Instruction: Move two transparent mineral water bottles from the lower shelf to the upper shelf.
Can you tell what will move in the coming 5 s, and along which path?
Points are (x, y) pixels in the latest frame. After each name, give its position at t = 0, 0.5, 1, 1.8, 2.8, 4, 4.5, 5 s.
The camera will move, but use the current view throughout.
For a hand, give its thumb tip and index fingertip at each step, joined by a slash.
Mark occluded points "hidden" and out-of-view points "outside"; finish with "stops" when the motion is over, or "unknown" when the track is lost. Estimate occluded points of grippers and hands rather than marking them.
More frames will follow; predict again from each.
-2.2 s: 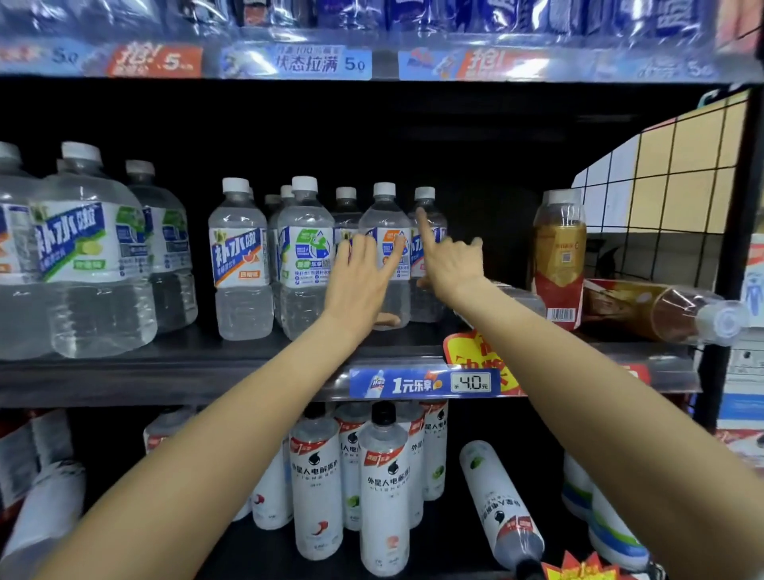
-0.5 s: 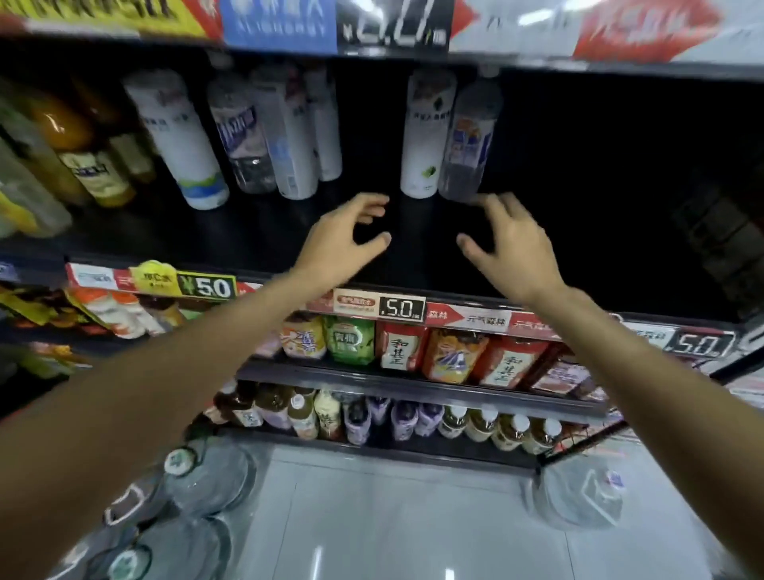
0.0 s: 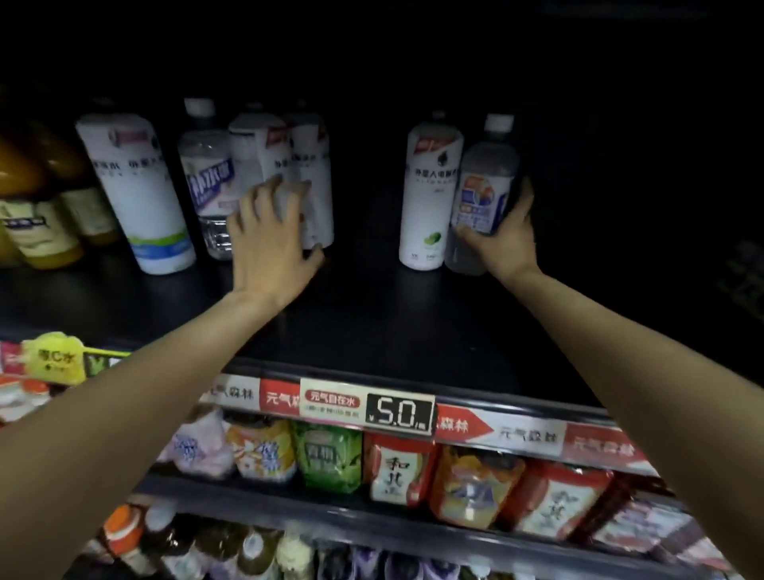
clear water bottle with blue and orange label: (483, 197) (399, 218) (299, 203) (275, 230) hidden hidden hidden hidden
clear water bottle with blue and pink label: (210, 179) (210, 169) (217, 175) (178, 213) hidden hidden hidden hidden
left hand: (314, 247)/(297, 184) (254, 228)/(201, 165) (238, 200)/(195, 144) (198, 230)/(164, 149) unknown
right hand: (455, 226)/(523, 180) (369, 255)/(417, 204) (264, 234)/(325, 190) (243, 272)/(307, 212) unknown

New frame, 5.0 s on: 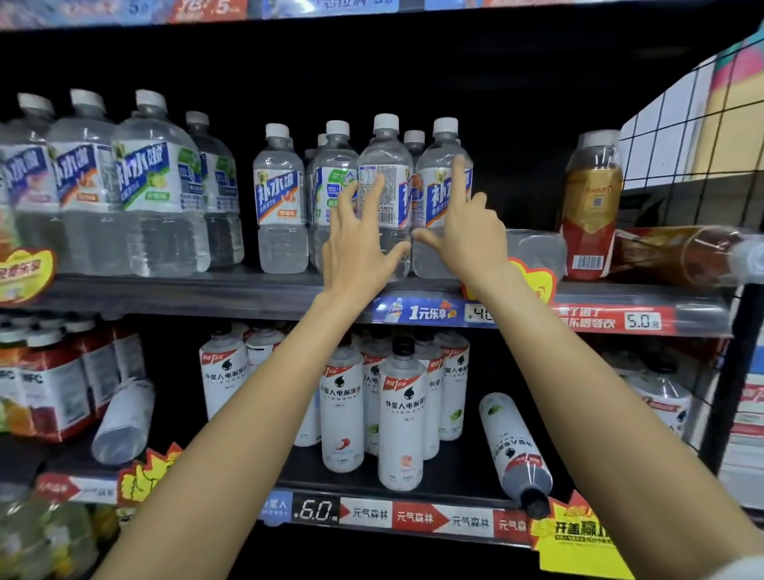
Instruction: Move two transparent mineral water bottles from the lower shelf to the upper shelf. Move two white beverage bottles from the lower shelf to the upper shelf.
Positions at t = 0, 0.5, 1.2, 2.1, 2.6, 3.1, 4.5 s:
white bottle with blue-green band: hidden hidden hidden (189, 512) (195, 501) (136, 577) (184, 380)
white bottle with blue label panel: hidden hidden hidden (261, 496) (269, 487) (206, 577) (231, 401)
left hand: (407, 238)/(378, 172) (413, 231)/(383, 174) (257, 573)/(266, 561) (207, 525)/(178, 502) (216, 499)/(186, 478) outside/(141, 546) (205, 387)/(177, 348)
right hand: (414, 229)/(462, 155) (437, 248)/(445, 204) (326, 579)/(325, 554) (259, 517)/(279, 480) (255, 494)/(289, 465) outside/(237, 540) (232, 412)/(288, 368)

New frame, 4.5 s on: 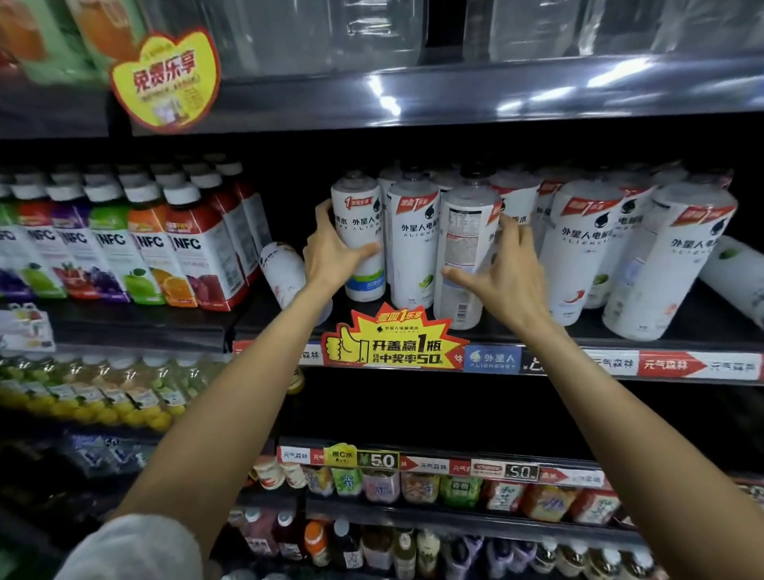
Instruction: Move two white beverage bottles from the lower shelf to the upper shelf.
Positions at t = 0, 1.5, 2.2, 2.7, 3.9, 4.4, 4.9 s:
white bottle with red fruit picture: (441, 356) (441, 356) (434, 330) (440, 341) (627, 330) (541, 257) (536, 254)
white bottle with lime picture: (505, 355) (505, 355) (508, 338) (510, 359) outside outside (745, 254)
left hand: (380, 245)/(332, 201) (437, 425)/(427, 408) (441, 335)/(405, 315) (455, 352)/(420, 324) (635, 402)/(568, 321) (561, 296)/(497, 236) (546, 293)/(494, 250)
right hand: (442, 267)/(497, 213) (510, 419)/(511, 403) (493, 344)/(526, 316) (490, 367)/(527, 329) (712, 469)/(756, 391) (751, 290)/outside (688, 279)/(761, 230)

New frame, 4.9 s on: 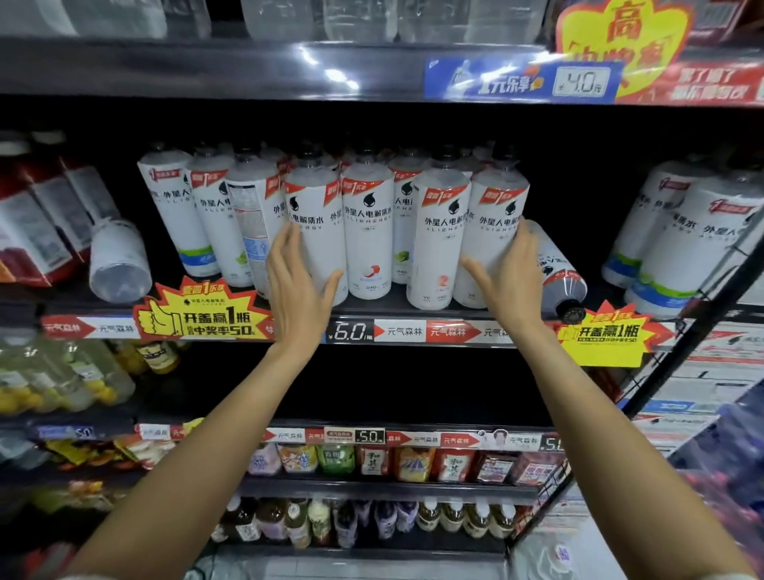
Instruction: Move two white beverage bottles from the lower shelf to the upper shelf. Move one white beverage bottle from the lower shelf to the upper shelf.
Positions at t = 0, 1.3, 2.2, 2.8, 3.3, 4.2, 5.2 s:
white bottle with lime picture: (555, 273) (579, 271) (596, 226) (595, 221) (585, 226) stops
white bottle with red-topped label: (118, 261) (118, 261) (118, 261) (118, 261) (118, 261) (125, 260) (111, 219)
left hand: (340, 268)/(286, 226) (537, 316)/(557, 257) (614, 207)/(559, 176) (594, 221)/(562, 183) (431, 302)/(431, 290) (90, 249)/(95, 239) (114, 243)/(73, 199)
right hand: (462, 255)/(518, 214) (552, 320)/(583, 296) (570, 244)/(616, 200) (592, 244)/(625, 206) (468, 294)/(458, 276) (77, 250)/(124, 229) (98, 269)/(141, 206)

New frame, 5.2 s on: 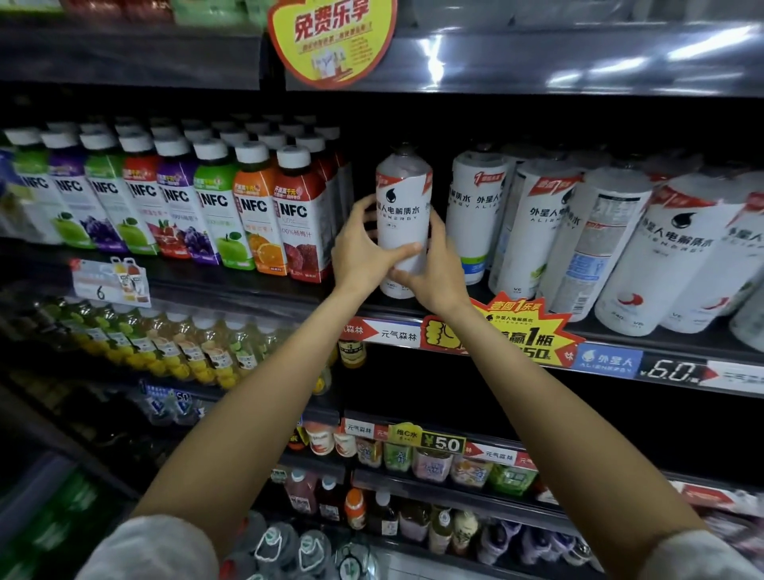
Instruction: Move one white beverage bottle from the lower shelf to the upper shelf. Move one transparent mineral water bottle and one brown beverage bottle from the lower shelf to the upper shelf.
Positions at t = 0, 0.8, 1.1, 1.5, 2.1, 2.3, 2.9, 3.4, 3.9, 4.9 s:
left hand: (422, 248)/(378, 199) (556, 253)/(554, 206) outside outside outside outside outside outside unknown
right hand: (385, 272)/(428, 208) (547, 273)/(525, 257) outside outside outside outside outside outside unknown

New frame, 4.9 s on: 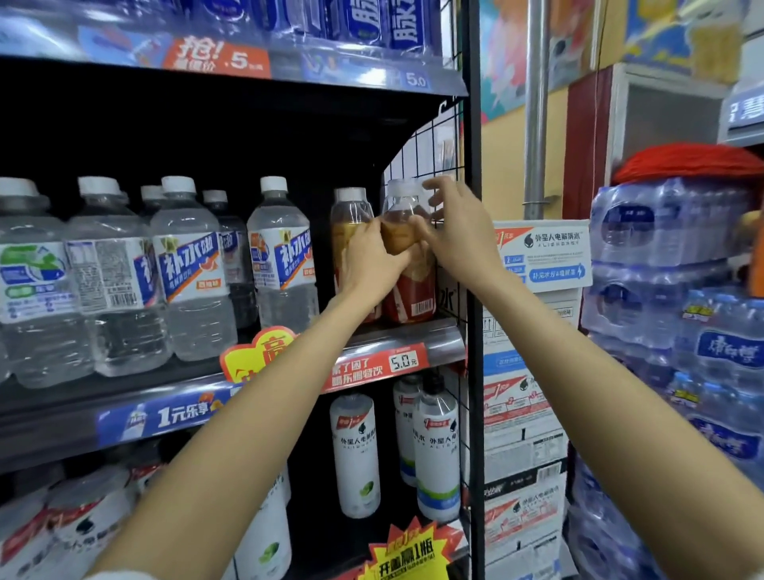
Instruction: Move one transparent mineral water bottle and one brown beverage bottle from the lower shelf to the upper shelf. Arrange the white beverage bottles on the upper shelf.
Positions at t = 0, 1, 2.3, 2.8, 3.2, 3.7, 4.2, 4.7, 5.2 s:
white bottle with lime picture: (263, 538) (263, 538) (263, 538) (256, 490) (327, 474) (377, 459) (383, 463) (396, 453) (398, 453)
white bottle with lime picture: (356, 454) (356, 454) (356, 449) (361, 433) stops
brown beverage bottle: (408, 254) (423, 248) hidden hidden hidden hidden hidden hidden hidden
left hand: (422, 238)/(385, 214) (390, 294)/(392, 276) (354, 474)/(333, 434) (261, 530)/(223, 493) (316, 488)/(285, 457) (347, 461)/(330, 431) (386, 451)/(336, 415) (366, 437)/(343, 414) (365, 442)/(351, 424)
right hand: (413, 212)/(425, 181) (412, 306)/(404, 287) (362, 479)/(374, 423) (241, 535)/(275, 445) (309, 498)/(348, 439) (361, 488)/(397, 431) (391, 442)/(398, 400) (397, 436)/(404, 398) (397, 443)/(400, 405)

